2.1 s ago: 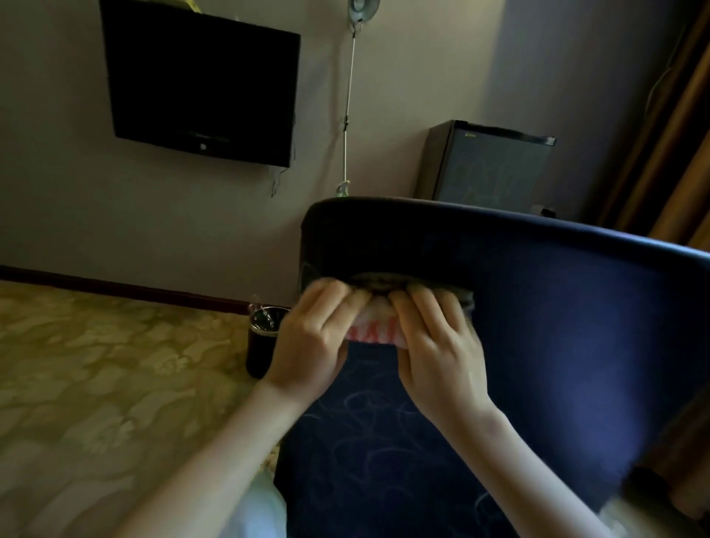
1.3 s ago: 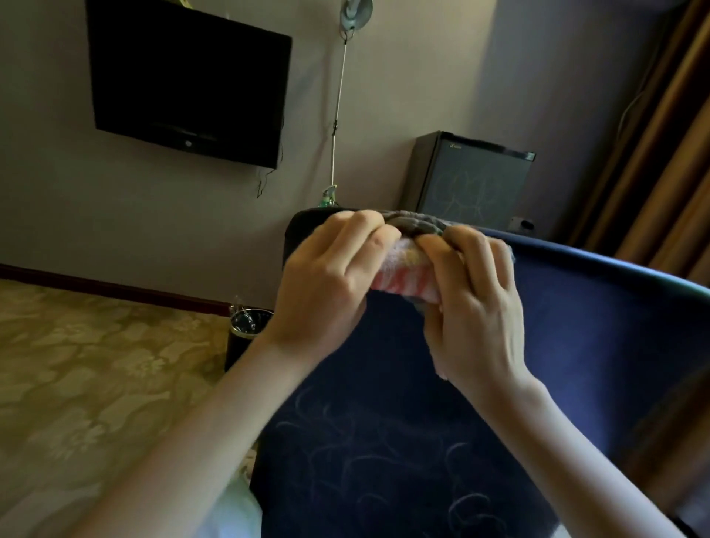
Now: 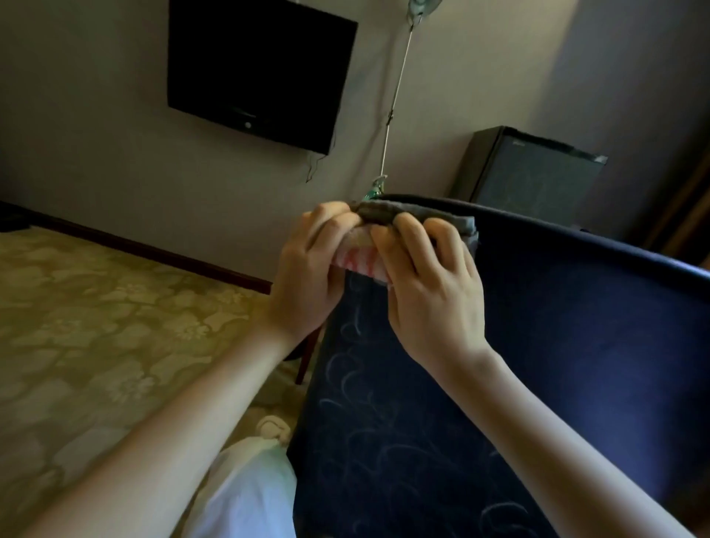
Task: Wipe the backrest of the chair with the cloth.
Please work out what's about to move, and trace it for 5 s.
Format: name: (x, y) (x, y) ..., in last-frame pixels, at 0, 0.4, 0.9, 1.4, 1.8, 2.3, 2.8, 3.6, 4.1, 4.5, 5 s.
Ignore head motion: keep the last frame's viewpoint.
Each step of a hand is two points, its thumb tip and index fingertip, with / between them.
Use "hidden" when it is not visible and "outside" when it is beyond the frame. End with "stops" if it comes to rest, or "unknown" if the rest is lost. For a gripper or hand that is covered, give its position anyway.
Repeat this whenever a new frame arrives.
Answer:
grey and pink striped cloth: (375, 238) (348, 390) (360, 328) (382, 323) (386, 436) (373, 227) (334, 382) (489, 289) (461, 449) (444, 509) (658, 370)
left hand: (350, 241)/(353, 217) (333, 387)/(340, 365) (342, 334)/(351, 314) (351, 321)/(367, 298) (371, 430)/(381, 419) (337, 236)/(342, 212) (327, 380)/(327, 360) (428, 279)/(456, 259) (440, 420)/(447, 425) (428, 488)/(430, 497) (632, 365)/(651, 351)
right hand: (399, 263)/(383, 228) (368, 414)/(358, 380) (398, 340)/(368, 325) (410, 345)/(394, 312) (417, 456)/(398, 425) (393, 237)/(362, 218) (366, 399)/(342, 371) (532, 308)/(508, 273) (478, 471)/(469, 442) (464, 525)/(446, 495) (666, 381)/(657, 355)

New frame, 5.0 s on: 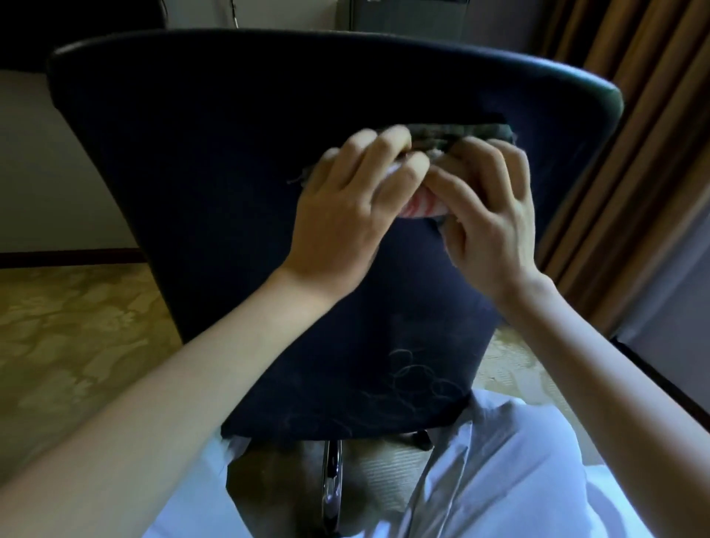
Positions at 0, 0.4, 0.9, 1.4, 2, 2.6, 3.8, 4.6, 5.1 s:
grey and pink striped cloth: (427, 172) (404, 318) (405, 366) (532, 230) (433, 375) (502, 313) (490, 383) (450, 389) (500, 371)
black office chair: (333, 238) (333, 238) (333, 238) (333, 238) (343, 261) (355, 236) (376, 267) (367, 264) (387, 268)
left hand: (390, 172)/(412, 153) (390, 321)/(399, 313) (394, 362)/(403, 355) (528, 223)/(524, 223) (439, 379)/(432, 383) (510, 294)/(502, 304) (491, 376)/(488, 376) (455, 399)/(448, 398) (510, 362)/(498, 360)
right hand: (446, 183)/(430, 158) (425, 328)/(411, 314) (416, 365)/(410, 359) (530, 243)/(537, 218) (431, 386)/(434, 375) (490, 331)/(502, 298) (482, 388)/(486, 373) (439, 404)/(447, 388) (483, 376)/(494, 368)

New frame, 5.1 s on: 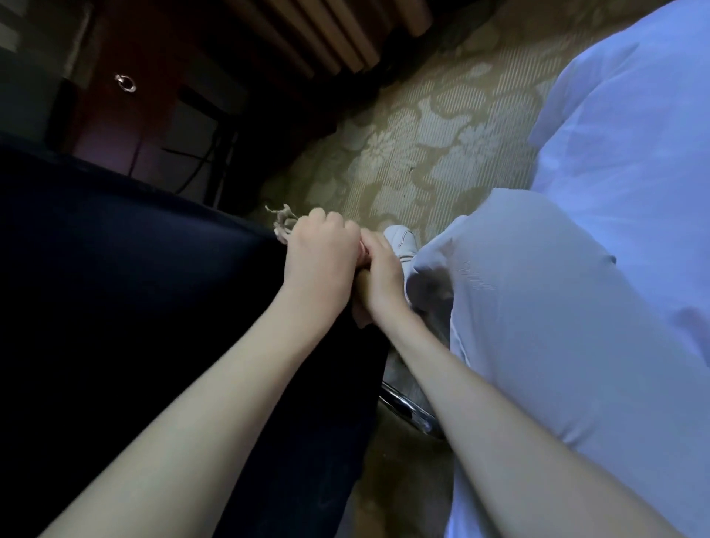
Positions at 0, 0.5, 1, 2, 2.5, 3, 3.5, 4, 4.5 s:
grey and pink striped cloth: (353, 250) (342, 422) (388, 269) (365, 350) (367, 345) (349, 389) (329, 446) (292, 329) outside
black office chair: (144, 338) (155, 363) (177, 332) (193, 357) (195, 349) (183, 361) (163, 369) (118, 382) (56, 415)
left hand: (341, 240)/(334, 253) (356, 453)/(353, 447) (389, 266)/(387, 264) (356, 394)/(357, 383) (378, 373)/(373, 371) (351, 420)/(359, 401) (324, 476)/(329, 467) (274, 345)/(274, 346) outside
right hand: (358, 261)/(346, 256) (352, 433)/(345, 436) (401, 272)/(400, 281) (375, 369)/(365, 366) (388, 363)/(378, 356) (366, 420)/(352, 393) (346, 461)/(327, 439) (317, 355)/(294, 315) outside

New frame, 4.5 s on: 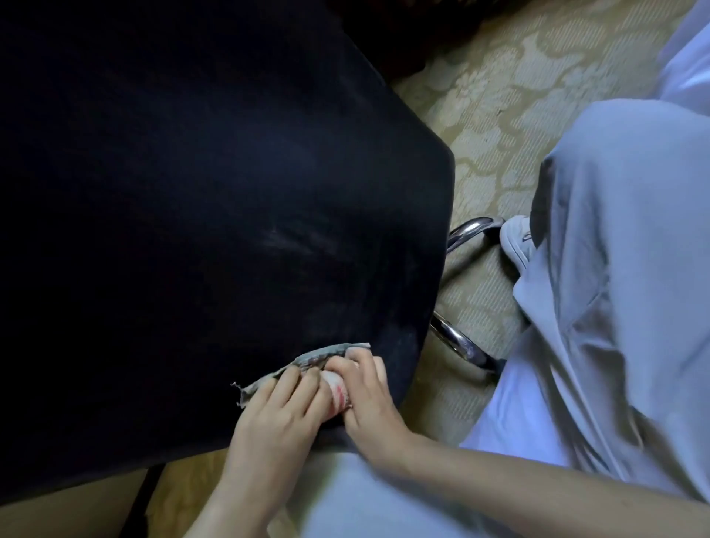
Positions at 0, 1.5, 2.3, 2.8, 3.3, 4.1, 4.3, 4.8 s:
grey and pink striped cloth: (324, 379) (303, 256) (340, 376) (356, 350) (406, 240) (388, 325) (378, 373) (405, 304)
black office chair: (200, 233) (129, 216) (139, 228) (173, 201) (208, 201) (209, 222) (190, 208) (186, 178)
left hand: (303, 405)/(314, 388) (287, 281)/(293, 273) (318, 401)/(333, 400) (335, 374)/(346, 363) (384, 265)/(386, 249) (390, 329)/(394, 316) (357, 414)/(369, 396) (392, 343)/(387, 322)
right hand: (343, 401)/(322, 367) (330, 280)/(306, 243) (348, 381)/(339, 363) (369, 354)/(352, 336) (422, 261)/(402, 224) (401, 343)/(388, 315) (389, 393)/(375, 364) (421, 327)/(406, 286)

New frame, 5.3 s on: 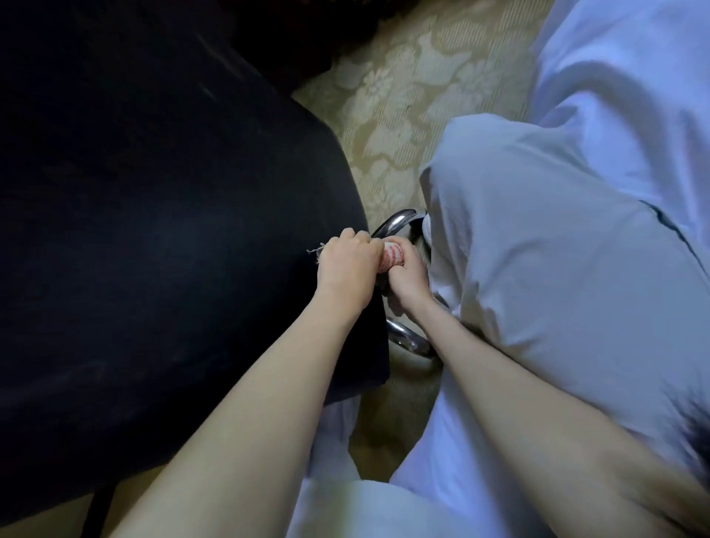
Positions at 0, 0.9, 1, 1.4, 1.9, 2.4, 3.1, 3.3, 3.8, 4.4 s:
grey and pink striped cloth: (383, 255) (338, 380) (325, 378) (346, 326) (380, 259) (332, 308) outside (79, 408) (315, 353) outside
black office chair: (161, 238) (115, 234) (106, 231) (146, 217) (186, 230) (58, 223) outside outside (21, 227) outside
left hand: (367, 250)/(374, 239) (324, 439)/(333, 408) (289, 460)/(304, 427) (346, 350)/(343, 328) (373, 255)/(376, 241) (334, 326)/(329, 281) unknown
right hand: (388, 265)/(374, 246) (340, 386)/(338, 368) (328, 386)/(323, 364) (347, 340)/(341, 313) (377, 263)/(370, 256) (326, 315)/(318, 297) outside (172, 364)/(72, 358) (320, 353)/(312, 330) (15, 372)/outside

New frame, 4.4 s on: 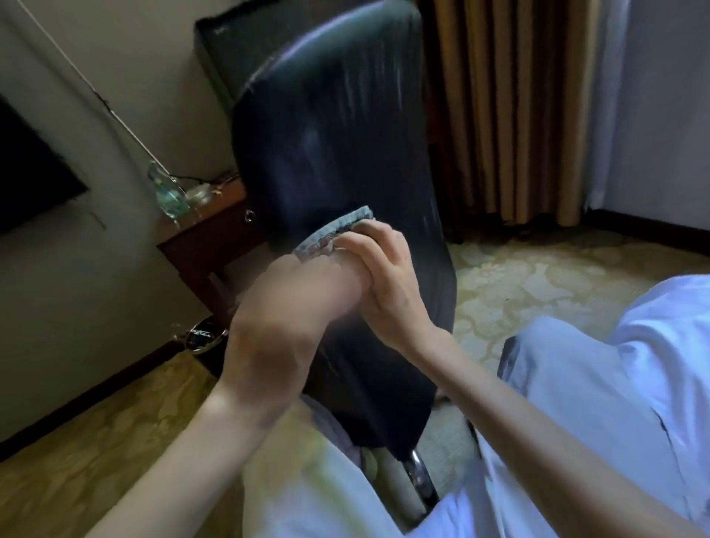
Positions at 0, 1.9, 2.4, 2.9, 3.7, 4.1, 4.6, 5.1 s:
grey and pink striped cloth: (327, 255) hidden hidden hidden (433, 241) (439, 220) (434, 206) (433, 298)
black office chair: (349, 211) hidden hidden hidden (329, 184) (340, 164) (342, 173) (319, 192)

